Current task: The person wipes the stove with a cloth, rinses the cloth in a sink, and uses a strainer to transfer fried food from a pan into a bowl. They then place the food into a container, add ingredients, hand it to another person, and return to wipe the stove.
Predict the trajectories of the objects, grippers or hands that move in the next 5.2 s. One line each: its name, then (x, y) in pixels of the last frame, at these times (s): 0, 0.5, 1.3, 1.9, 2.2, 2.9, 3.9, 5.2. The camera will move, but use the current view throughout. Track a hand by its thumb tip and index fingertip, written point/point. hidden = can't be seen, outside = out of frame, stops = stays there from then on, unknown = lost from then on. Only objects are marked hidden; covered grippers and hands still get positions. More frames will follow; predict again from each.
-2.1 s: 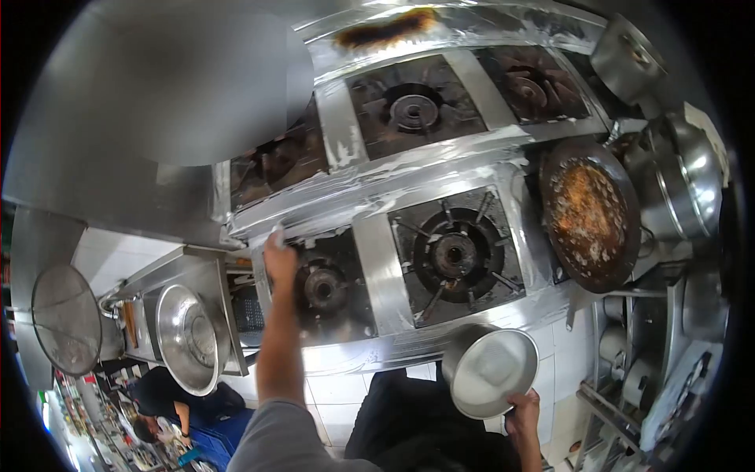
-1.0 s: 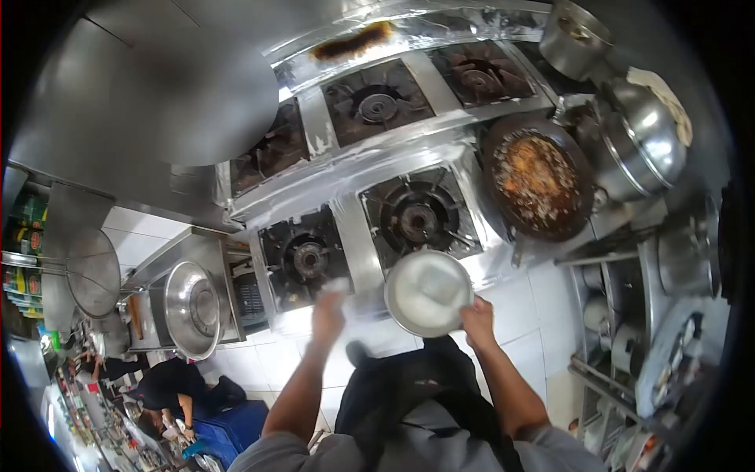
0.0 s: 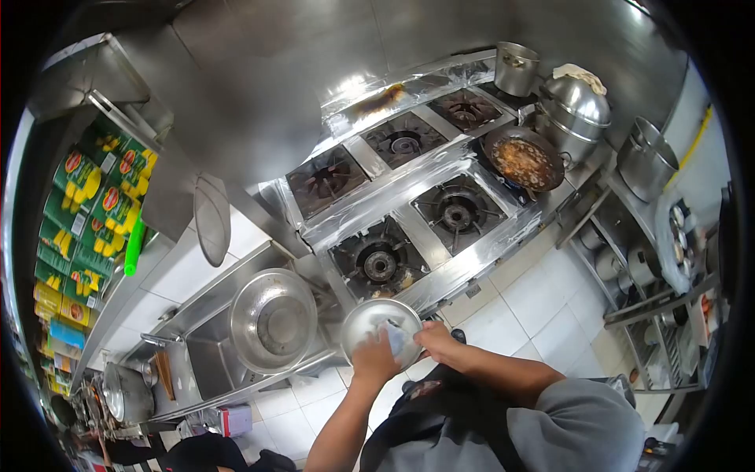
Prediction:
small metal pot: (381, 334) (429, 261) (347, 246) hidden hidden (338, 239) stops
blue sponge: (390, 339) (439, 252) (339, 248) hidden hidden (339, 237) stops
tan cloth: hidden hidden hidden outside outside (574, 384) (552, 365) (494, 240)
left hand: (395, 356)/(379, 322) (436, 262)/(435, 234) (340, 275)/(325, 274) (444, 275)/(436, 272) (426, 275)/(420, 274) (561, 371)/(561, 366) (551, 361)/(553, 361) (501, 259)/(498, 233)
right hand: (413, 335)/(409, 332) (453, 272)/(450, 270) (427, 247)/(418, 244) outside outside (592, 378)/(592, 388) (530, 388)/(531, 379) (574, 384)/(571, 384)

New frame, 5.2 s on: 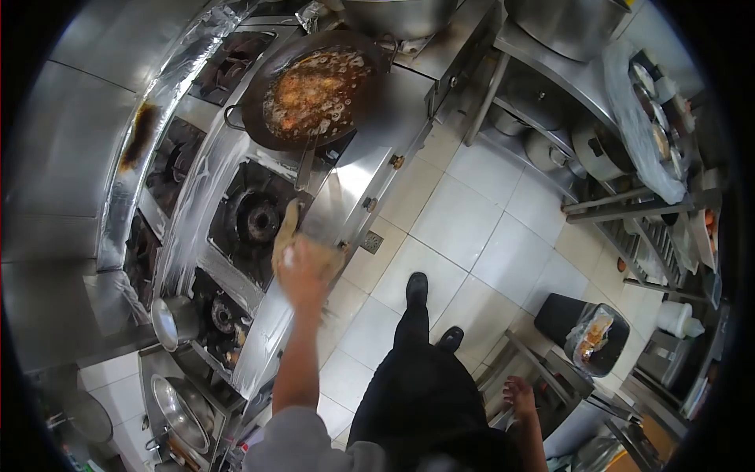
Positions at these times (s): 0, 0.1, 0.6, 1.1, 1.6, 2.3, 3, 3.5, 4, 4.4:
small metal pot: (175, 322) (175, 322) (175, 322) (175, 322) (175, 322) (172, 322) (209, 304) (271, 308) (271, 313) (269, 314)
blue sponge: (169, 324) (169, 324) (169, 324) (169, 324) (169, 324) (167, 324) (201, 306) (262, 312) stops
tan cloth: (301, 250) (282, 295) (265, 319) (239, 388) (228, 415) (209, 360) (192, 344) (168, 319) (157, 286) (162, 269)
left hand: (327, 267)/(301, 239) (304, 312)/(275, 285) (292, 331)/(263, 308) (262, 390)/(236, 382) (218, 417)/(221, 404) (223, 367)/(219, 356) (201, 345)/(187, 339) (169, 319)/(165, 315) (154, 290)/(147, 285) (170, 268)/(156, 262)
right hand: (510, 381)/(508, 376) (511, 387)/(510, 381) (504, 369)/(502, 365) (490, 396)/(490, 394) (242, 348)/(245, 344) (173, 310)/(175, 306) (215, 290)/(214, 283) (287, 303)/(283, 294) (287, 310)/(282, 305) (287, 311)/(286, 311)

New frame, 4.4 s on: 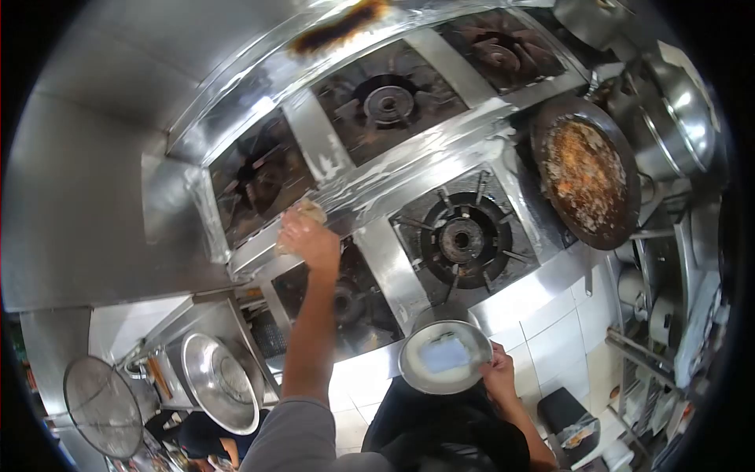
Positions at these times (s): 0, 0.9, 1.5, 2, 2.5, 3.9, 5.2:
small metal pot: (445, 352) (437, 350) (435, 350) (437, 353) (444, 353) (524, 389) (555, 368)
blue sponge: (445, 354) (444, 354) (441, 354) (437, 352) (440, 353) (523, 392) (557, 369)
tan cloth: (302, 221) (501, 119) (410, 169) (269, 264) (373, 207) (414, 285) (540, 215)
left hand: (315, 226)/(297, 208) (517, 144)/(526, 140) (417, 189)/(423, 182) (263, 273)/(265, 265) (368, 205)/(364, 197) (412, 293)/(417, 271) (544, 222)/(551, 219)
right hand: (480, 364)/(482, 365) (479, 368)/(487, 375) (477, 367)/(481, 373) (473, 366)/(469, 362) (475, 365)/(472, 353) (538, 411)/(541, 404) (567, 392)/(573, 380)

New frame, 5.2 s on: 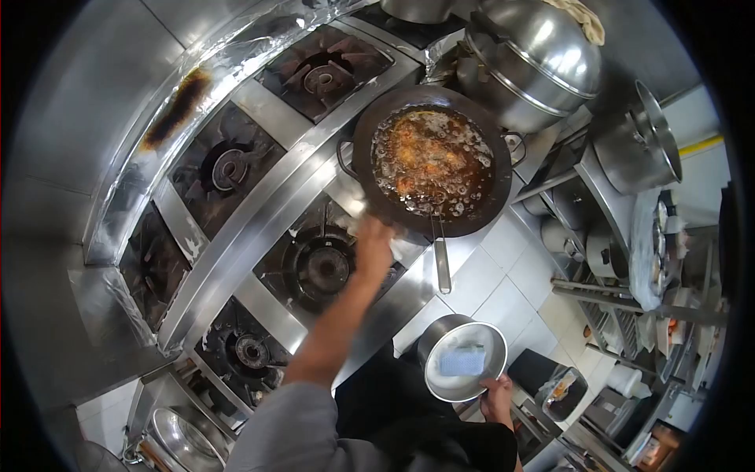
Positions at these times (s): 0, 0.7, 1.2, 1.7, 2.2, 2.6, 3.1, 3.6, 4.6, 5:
small metal pot: (462, 359) (472, 365) (455, 359) (444, 356) (421, 359) (393, 359) (333, 359) (280, 353) stops
blue sponge: (461, 361) (470, 366) (452, 360) (441, 358) (420, 359) (391, 360) (332, 360) (279, 354) (280, 366) (280, 366)
tan cloth: (380, 227) (284, 234) (254, 263) (264, 316) (203, 345) (183, 349) (184, 345) (185, 347) (301, 465) outside
left hand: (386, 232)/(394, 225) (294, 237)/(298, 227) (253, 261)/(254, 249) (260, 319)/(263, 307) (204, 341)/(197, 336) (192, 346)/(186, 347) (193, 346)/(183, 336) (195, 350)/(186, 334) (278, 464)/(281, 454) outside
right hand: (483, 378)/(485, 366) (494, 382)/(496, 375) (481, 377)/(481, 365) (473, 372)/(471, 360) (457, 368)/(455, 358) (431, 365)/(426, 355) (375, 361)/(371, 354) (312, 354)/(310, 349) (326, 470)/(323, 455) outside

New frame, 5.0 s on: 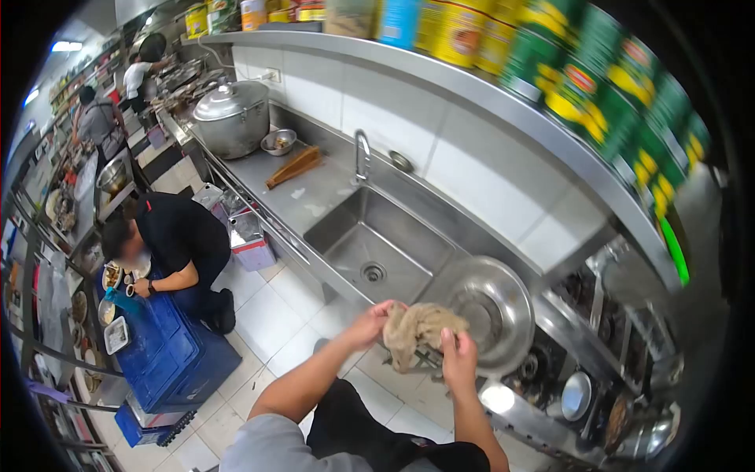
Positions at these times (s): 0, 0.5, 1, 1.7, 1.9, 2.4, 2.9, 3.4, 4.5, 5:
tan cloth: (419, 332) (365, 237) (369, 214) (362, 233) (362, 228) (341, 242) (361, 231) (350, 231) (359, 232) (345, 228)
left hand: (396, 321)/(407, 307) (366, 174)/(368, 167) (362, 187)/(365, 201) (352, 199)/(357, 211) (353, 201)/(358, 206) (366, 206)/(364, 215) (359, 204)/(357, 213) (375, 200)/(371, 210) (354, 204)/(354, 215) (366, 197)/(364, 206)
right hand: (444, 330)/(443, 327) (376, 213)/(384, 218) (371, 201)/(374, 200) (361, 202)/(354, 211) (371, 201)/(366, 215) (373, 209)/(364, 219) (368, 206)/(361, 210) (369, 211)/(361, 218) (360, 205)/(358, 211) (370, 203)/(362, 209)

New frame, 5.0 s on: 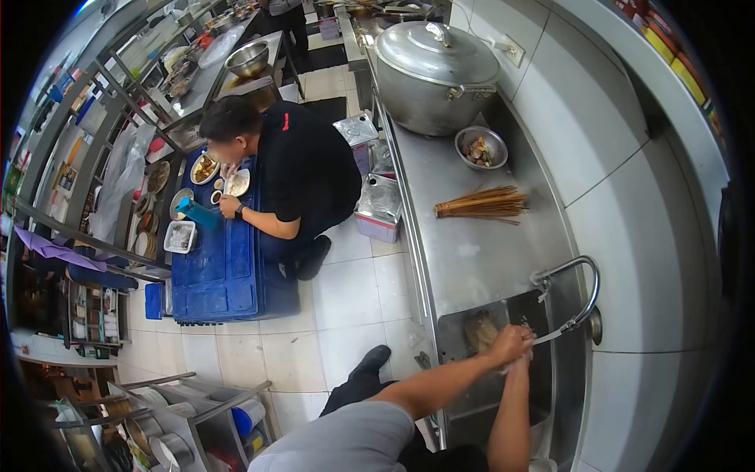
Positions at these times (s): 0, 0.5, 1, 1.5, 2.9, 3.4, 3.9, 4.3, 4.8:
tan cloth: (487, 335) (489, 333) (504, 341) (507, 337) (510, 353) (524, 346) (522, 338) (513, 327) (522, 339)
left hand: (534, 331)/(524, 334) (532, 327)/(519, 333) (524, 304)/(518, 313) (525, 314)/(521, 317) (520, 334)/(509, 331) (513, 337)/(511, 337) (520, 339)/(523, 336) (510, 313)/(504, 310) (512, 342)/(523, 310)
right hand: (532, 326)/(519, 322) (532, 331)/(522, 329) (515, 341)/(512, 337) (505, 348)/(507, 344) (525, 333)/(519, 327) (543, 332)/(537, 327) (518, 337)/(524, 329) (524, 335)/(528, 328) (521, 340)/(527, 323)

